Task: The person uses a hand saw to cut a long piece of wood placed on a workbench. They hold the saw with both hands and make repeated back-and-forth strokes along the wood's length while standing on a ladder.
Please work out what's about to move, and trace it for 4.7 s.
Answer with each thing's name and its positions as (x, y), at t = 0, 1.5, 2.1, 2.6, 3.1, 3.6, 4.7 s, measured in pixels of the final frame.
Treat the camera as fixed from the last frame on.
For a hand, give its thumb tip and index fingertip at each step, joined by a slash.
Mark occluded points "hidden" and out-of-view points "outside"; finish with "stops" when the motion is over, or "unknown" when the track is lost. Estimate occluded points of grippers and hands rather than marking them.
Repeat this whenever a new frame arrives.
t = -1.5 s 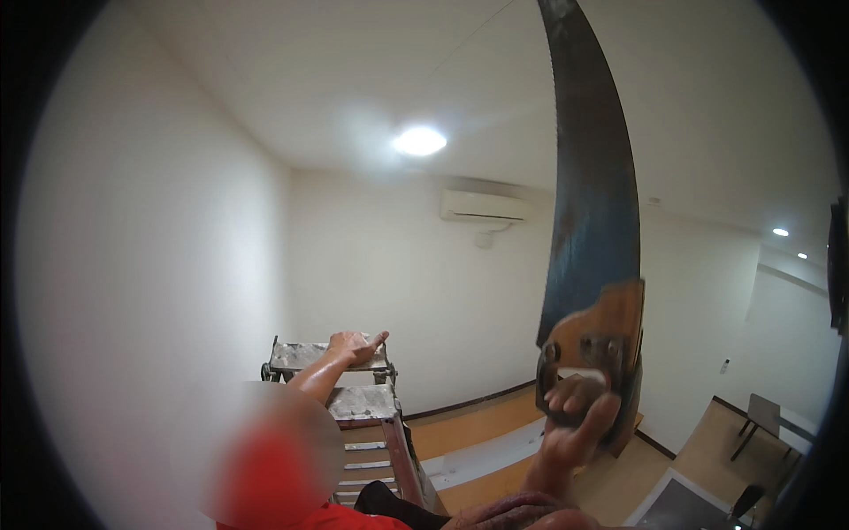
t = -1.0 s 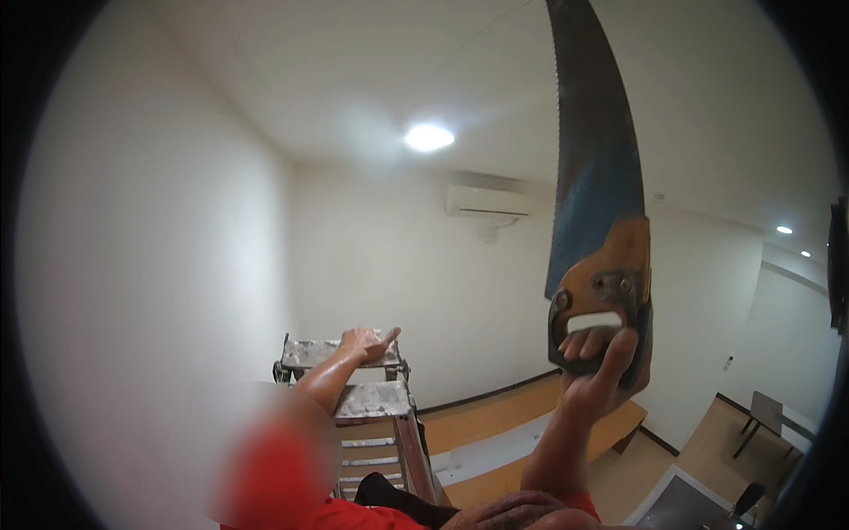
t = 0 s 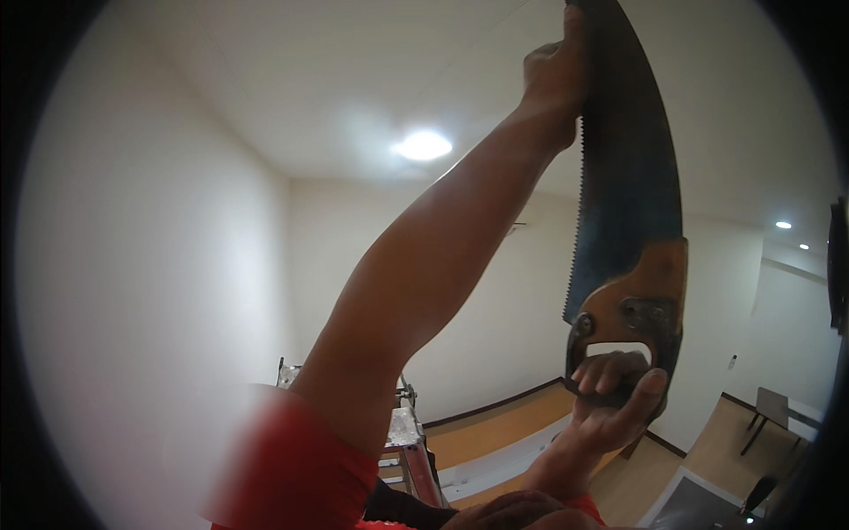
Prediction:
hand saw with wooden handle: (629, 201) (629, 200) (641, 202) (657, 200) (656, 179) (616, 179) (640, 191)
left hand: (575, 14)/(577, 54) (571, 13)/(596, 53) (577, 14)/(609, 53) (591, 16)/(618, 58) (583, 7)/(614, 49) (565, 14)/(594, 53) (571, 17)/(604, 57)
right hand: (672, 377)/(613, 384) (677, 370)/(633, 341) (689, 378)/(649, 348) (704, 374)/(659, 371) (722, 362)/(667, 369) (673, 356)/(629, 344) (692, 382)/(658, 339)

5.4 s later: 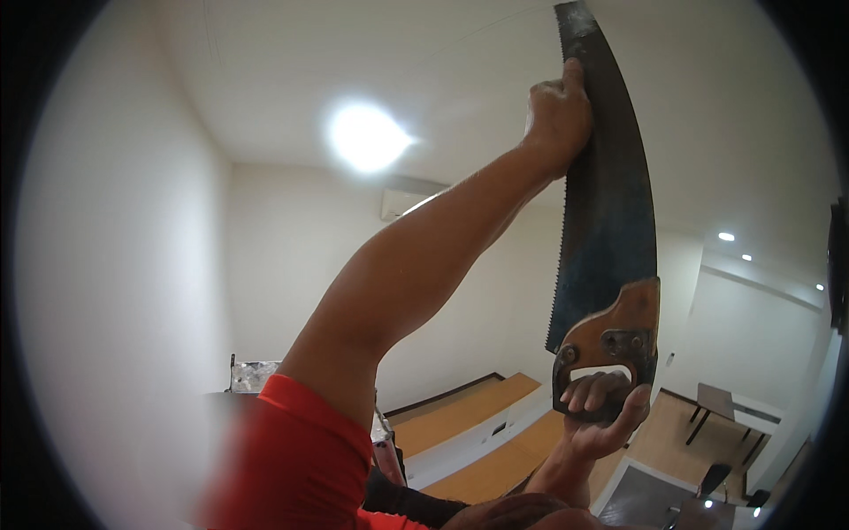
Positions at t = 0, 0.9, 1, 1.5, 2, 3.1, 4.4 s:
hand saw with wooden handle: (609, 231) (602, 177) (599, 155) (582, 149) (587, 156) (600, 196) (550, 276)
left hand: (570, 55)/(586, 97) (558, 30)/(572, 72) (547, 14)/(563, 51) (547, 16)/(556, 50) (553, 26)/(558, 58) (523, 95)/(532, 126) (335, 352)/(306, 367)
right hand: (650, 384)/(605, 374) (661, 327)/(611, 336) (662, 294)/(613, 306) (642, 304)/(605, 302) (646, 304)/(609, 303) (657, 343)/(622, 311) (605, 423)/(558, 412)

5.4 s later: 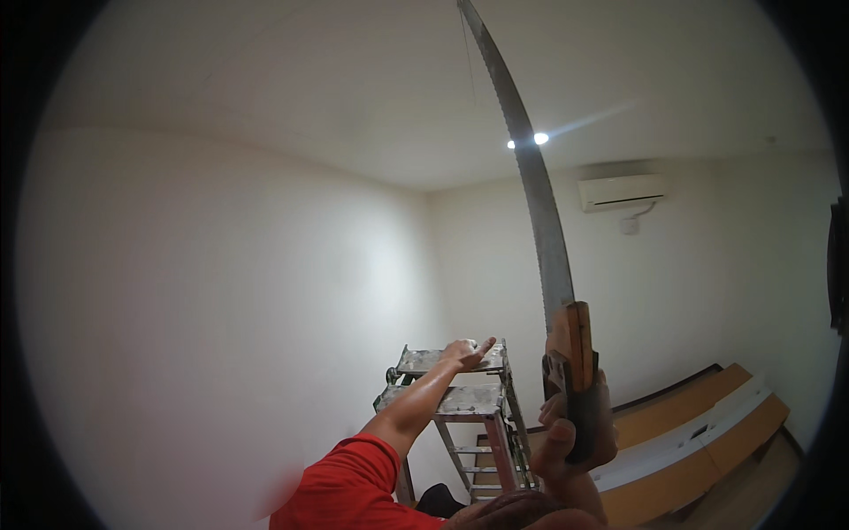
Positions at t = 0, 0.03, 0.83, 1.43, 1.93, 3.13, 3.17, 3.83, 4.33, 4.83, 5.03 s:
hand saw with wooden handle: (550, 238) (551, 238) (539, 234) (535, 224) (537, 215) (548, 174) (545, 178) (549, 184) (555, 173) (542, 150) (549, 182)
right hand: (563, 419)/(563, 397) (563, 419)/(562, 401) (536, 412)/(555, 384) (532, 406)/(564, 360) (552, 395)/(576, 345) (581, 338)/(603, 289) (580, 343)/(602, 294) (582, 329)/(580, 321) (590, 321)/(599, 291) (589, 309)/(591, 284) (586, 321)/(593, 283)

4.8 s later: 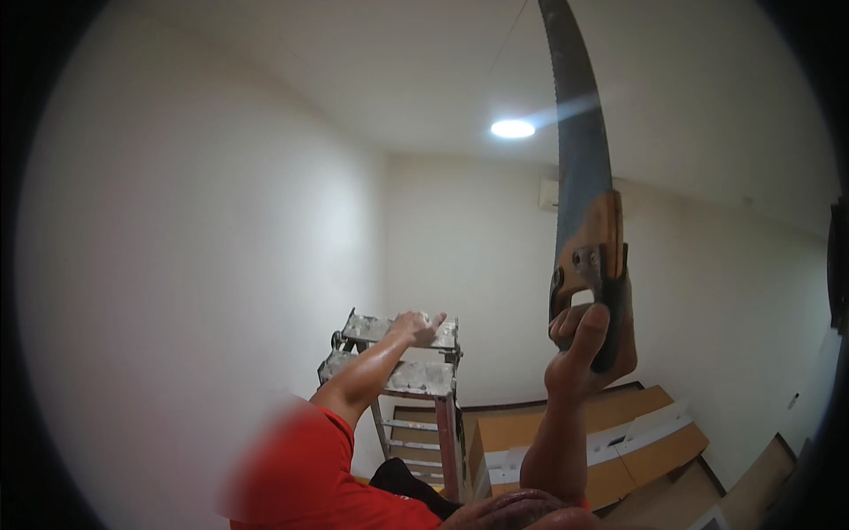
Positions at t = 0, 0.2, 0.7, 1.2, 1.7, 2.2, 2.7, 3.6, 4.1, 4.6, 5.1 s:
hand saw with wooden handle: (582, 152) (581, 185) (591, 176) (582, 166) (584, 197) (591, 140) (580, 169) (579, 184) (575, 206) (577, 164) (580, 166)
right hand: (595, 316)/(592, 291) (592, 327)/(596, 291) (600, 338)/(584, 348) (590, 337)/(602, 301) (594, 343)/(596, 310) (595, 318)/(607, 288) (583, 326)/(592, 302) (578, 344)/(599, 308) (581, 346)/(582, 319) (583, 319)/(577, 322) (592, 317)/(581, 323)

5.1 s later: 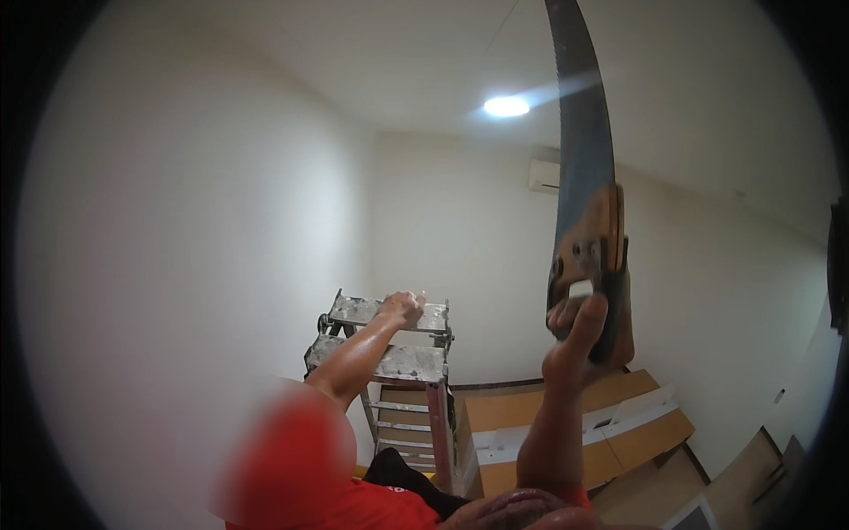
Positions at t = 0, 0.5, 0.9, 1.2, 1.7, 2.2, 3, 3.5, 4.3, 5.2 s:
hand saw with wooden handle: (586, 150) (581, 183) (584, 147) (576, 148) (576, 193) (551, 192) (590, 202) (584, 151) (572, 134) (568, 144)
right hand: (595, 308)/(581, 312) (583, 306)/(572, 310) (590, 297)/(578, 304) (581, 312)/(582, 297) (582, 324)/(573, 325) (555, 347)/(556, 328) (604, 346)/(597, 328) (603, 293)/(590, 290) (582, 280)/(573, 287) (580, 281)/(571, 290)

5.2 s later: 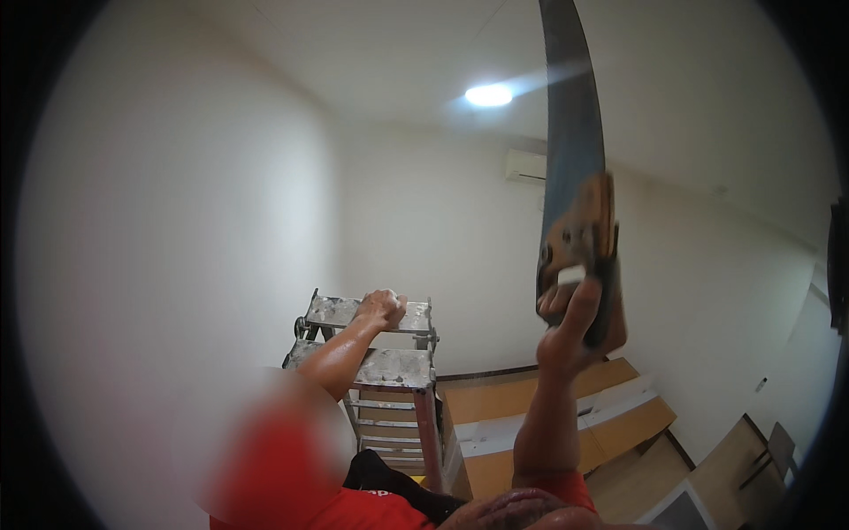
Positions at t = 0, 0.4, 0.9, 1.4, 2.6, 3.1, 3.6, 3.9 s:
hand saw with wooden handle: (574, 138) (571, 147) (573, 132) (558, 172) (493, 330) (492, 384) (478, 412) (475, 429)
left hand: (402, 297)/(391, 306) (398, 299)/(388, 308) (400, 298)/(390, 308) (396, 297)/(386, 307) (391, 298)/(381, 305) (391, 299)/(381, 306) (416, 307)/(386, 308) (421, 304)/(393, 310)
right hand: (585, 289)/(572, 297) (575, 298)/(561, 308) (572, 277)/(566, 279) (567, 303)/(558, 310) (532, 451)/(538, 425) (513, 475)/(517, 459) (518, 496)/(527, 478) (507, 504)/(507, 497)

